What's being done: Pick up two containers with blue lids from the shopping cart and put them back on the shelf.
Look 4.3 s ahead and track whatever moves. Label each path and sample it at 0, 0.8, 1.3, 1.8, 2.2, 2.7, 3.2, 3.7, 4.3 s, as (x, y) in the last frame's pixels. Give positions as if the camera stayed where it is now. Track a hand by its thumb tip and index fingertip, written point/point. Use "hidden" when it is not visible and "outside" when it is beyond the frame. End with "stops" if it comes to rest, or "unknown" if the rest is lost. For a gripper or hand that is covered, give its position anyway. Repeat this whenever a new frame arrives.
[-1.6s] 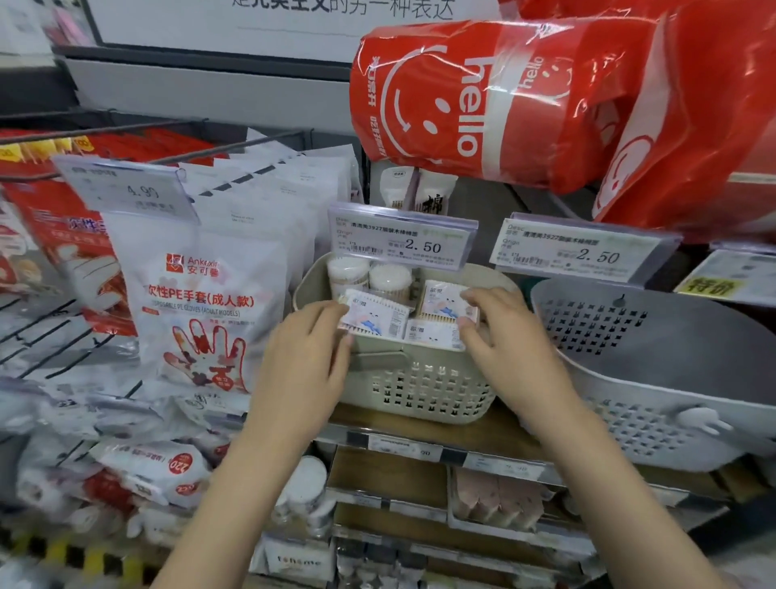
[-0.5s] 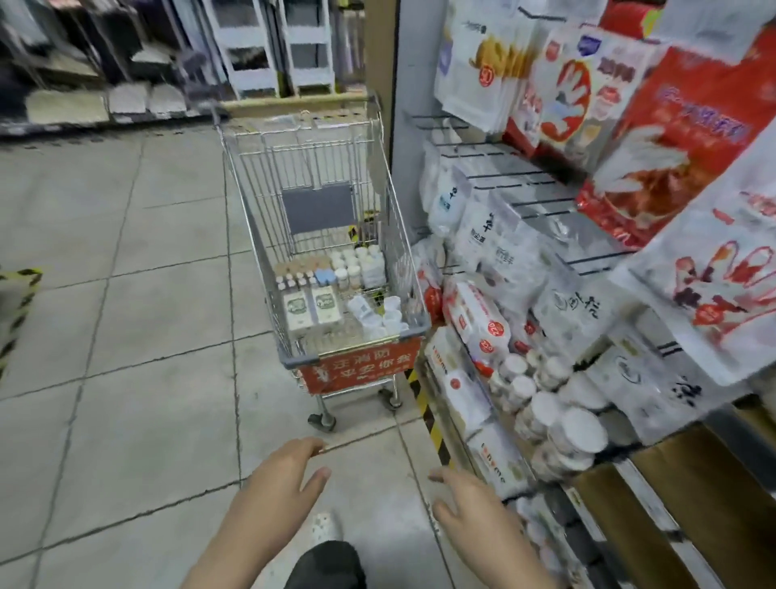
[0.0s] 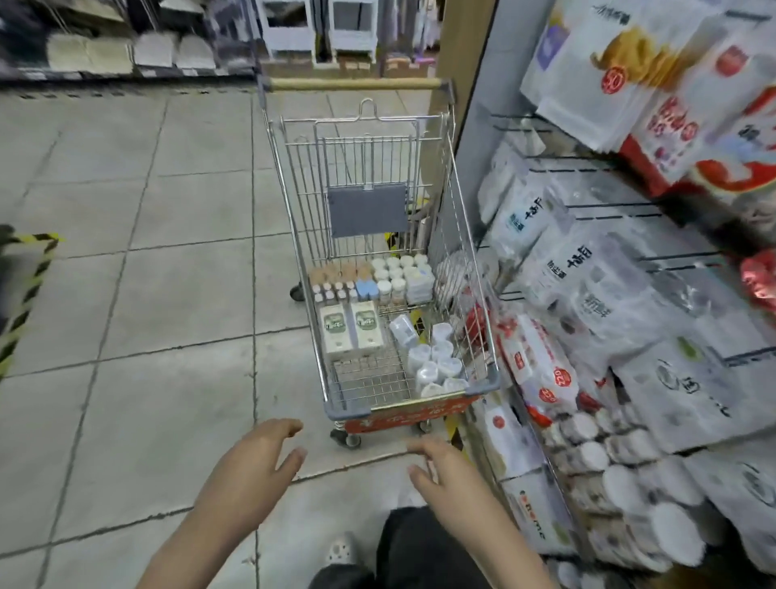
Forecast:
long pale green-label pack: (335, 329) (335, 329) (335, 329) (336, 329) (336, 330) (343, 339) (354, 318) (327, 316) (367, 357)
long pale green-label pack: (366, 325) (366, 325) (366, 325) (367, 327) (366, 320) (382, 312) (400, 302) (417, 292) (685, 489)
left hand: (305, 440)/(306, 415) (354, 330)/(351, 332) (344, 332)/(329, 326) (344, 343)/(325, 334) (341, 342)/(326, 335) (357, 340)/(338, 351) (366, 314)/(363, 324) (314, 315)/(317, 333) (348, 422)/(351, 389)
right hand: (407, 459)/(401, 439) (396, 343)/(402, 343) (377, 338)/(380, 337) (370, 341)/(376, 342) (368, 333)/(378, 332) (393, 319)/(393, 331) (407, 308)/(415, 318) (429, 314)/(429, 316) outside/(680, 514)

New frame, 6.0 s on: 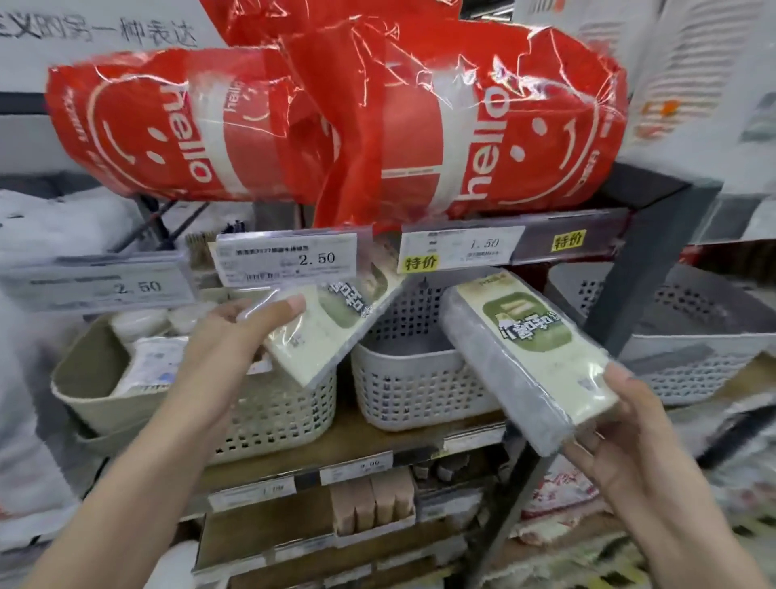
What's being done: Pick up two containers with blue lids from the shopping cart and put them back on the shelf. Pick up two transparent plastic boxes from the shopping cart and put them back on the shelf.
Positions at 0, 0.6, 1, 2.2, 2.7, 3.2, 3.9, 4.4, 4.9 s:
long pale green-label pack: (330, 316) (385, 294) (424, 319) (425, 351) (402, 340) (422, 333) (443, 328) (438, 325) (426, 327)
long pale green-label pack: (531, 355) (544, 333) (549, 329) (471, 306) (463, 326) (461, 342) (452, 348) (451, 343) (442, 342)
left hand: (308, 302)/(292, 294) (339, 294)/(327, 297) (433, 298)/(426, 269) (399, 355)/(395, 322) (389, 337)/(388, 326) (397, 353)/(391, 333) (406, 348)/(415, 340) (399, 348)/(404, 359) (399, 324)/(399, 329)
right hand: (606, 372)/(569, 352) (613, 343)/(587, 345) (614, 343)/(591, 346) (497, 291)/(514, 264) (474, 306)/(468, 285) (502, 342)/(495, 335) (478, 333)/(489, 338) (479, 335)/(486, 341) (475, 296)/(478, 311)

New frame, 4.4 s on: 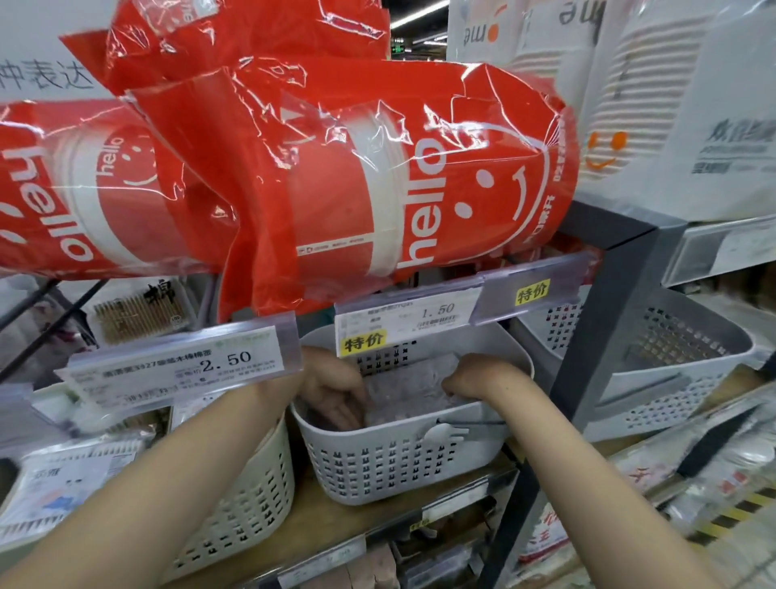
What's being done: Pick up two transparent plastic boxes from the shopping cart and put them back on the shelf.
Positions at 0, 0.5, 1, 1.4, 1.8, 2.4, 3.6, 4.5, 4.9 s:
left hand: (361, 409)/(369, 419) (358, 384)/(359, 388) (395, 442)/(374, 404) outside unknown
right hand: (448, 383)/(456, 388) (438, 343)/(443, 358) (433, 379)/(437, 389) outside unknown

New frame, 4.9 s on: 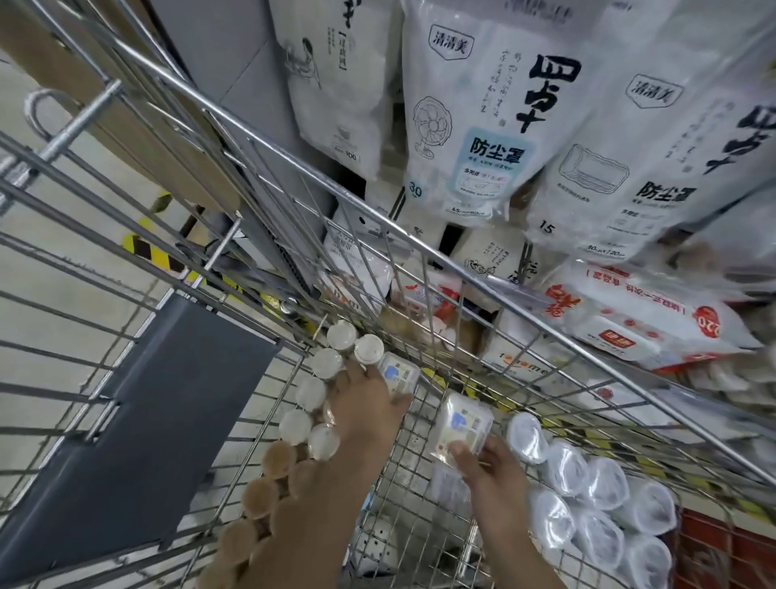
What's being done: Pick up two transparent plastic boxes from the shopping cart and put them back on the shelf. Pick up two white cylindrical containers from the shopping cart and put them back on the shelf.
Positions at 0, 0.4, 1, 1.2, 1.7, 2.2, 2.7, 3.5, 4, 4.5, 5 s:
small transparent plastic box: (462, 429) (479, 427) (542, 463) (660, 564) hidden hidden hidden hidden hidden hidden hidden
small transparent plastic box: (398, 375) (403, 374) (435, 428) (498, 524) hidden hidden hidden hidden hidden hidden hidden
left hand: (407, 389)/(368, 362) (410, 394)/(376, 364) (451, 437)/(435, 416) (487, 516)/(485, 514) unknown
right hand: (451, 448)/(459, 440) (467, 440)/(475, 434) (530, 481)/(544, 480) outside/(685, 571) unknown

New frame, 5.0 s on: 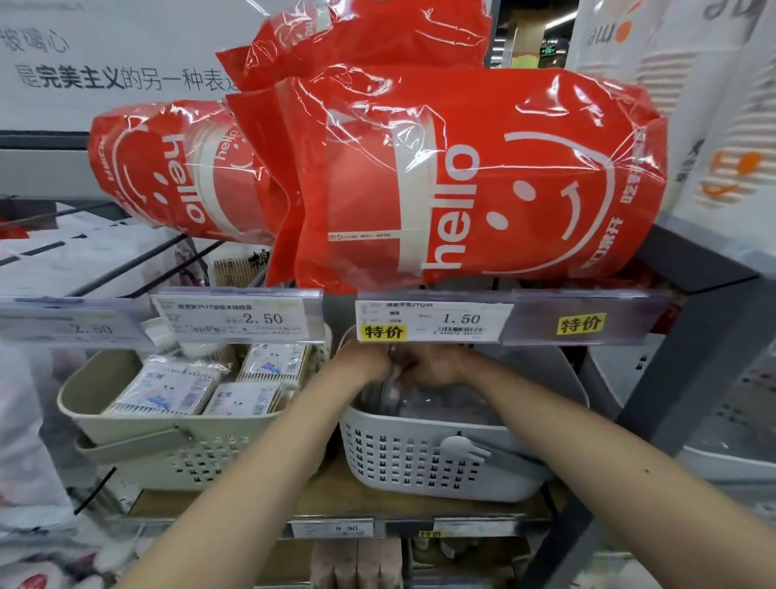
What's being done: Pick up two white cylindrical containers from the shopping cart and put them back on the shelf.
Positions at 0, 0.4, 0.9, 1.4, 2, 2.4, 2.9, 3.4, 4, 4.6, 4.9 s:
small transparent plastic box: (390, 386) hidden hidden hidden (370, 399) hidden hidden hidden hidden hidden hidden
left hand: (386, 355)/(389, 343) (390, 377)/(383, 367) (378, 376)/(372, 363) (375, 380)/(371, 367) (333, 419)/(342, 384) outside unknown
right hand: (401, 388)/(393, 372) (393, 386)/(388, 382) (393, 392)/(387, 380) (400, 389)/(393, 381) (419, 410)/(409, 376) outside unknown

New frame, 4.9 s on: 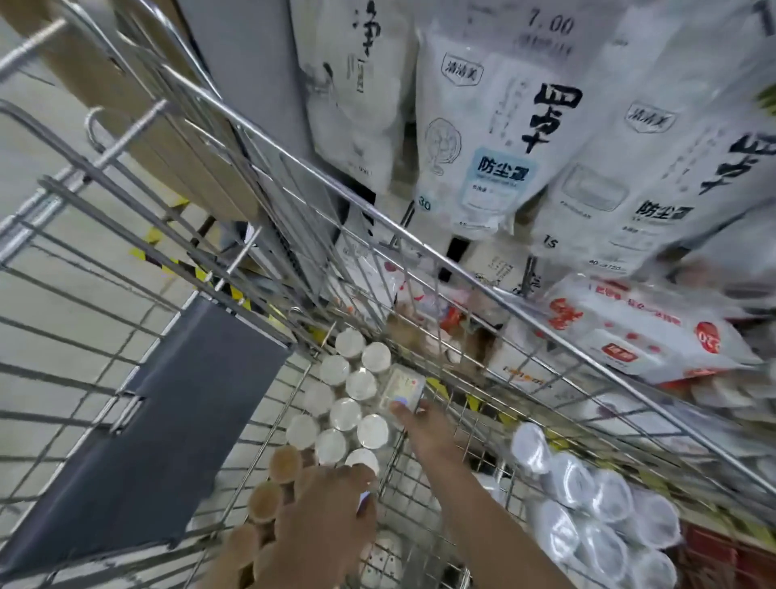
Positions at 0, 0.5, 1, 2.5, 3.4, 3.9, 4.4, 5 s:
small transparent plastic box: (401, 391) (402, 393) (455, 422) outside hidden hidden hidden hidden
small transparent plastic box: hidden hidden (405, 385) (497, 575) hidden hidden hidden hidden
left hand: (372, 488)/(373, 472) (365, 444)/(376, 429) (400, 394)/(394, 377) (540, 575)/(465, 498) unknown
right hand: (392, 404)/(406, 407) (402, 402)/(401, 407) (452, 437)/(455, 433) outside unknown

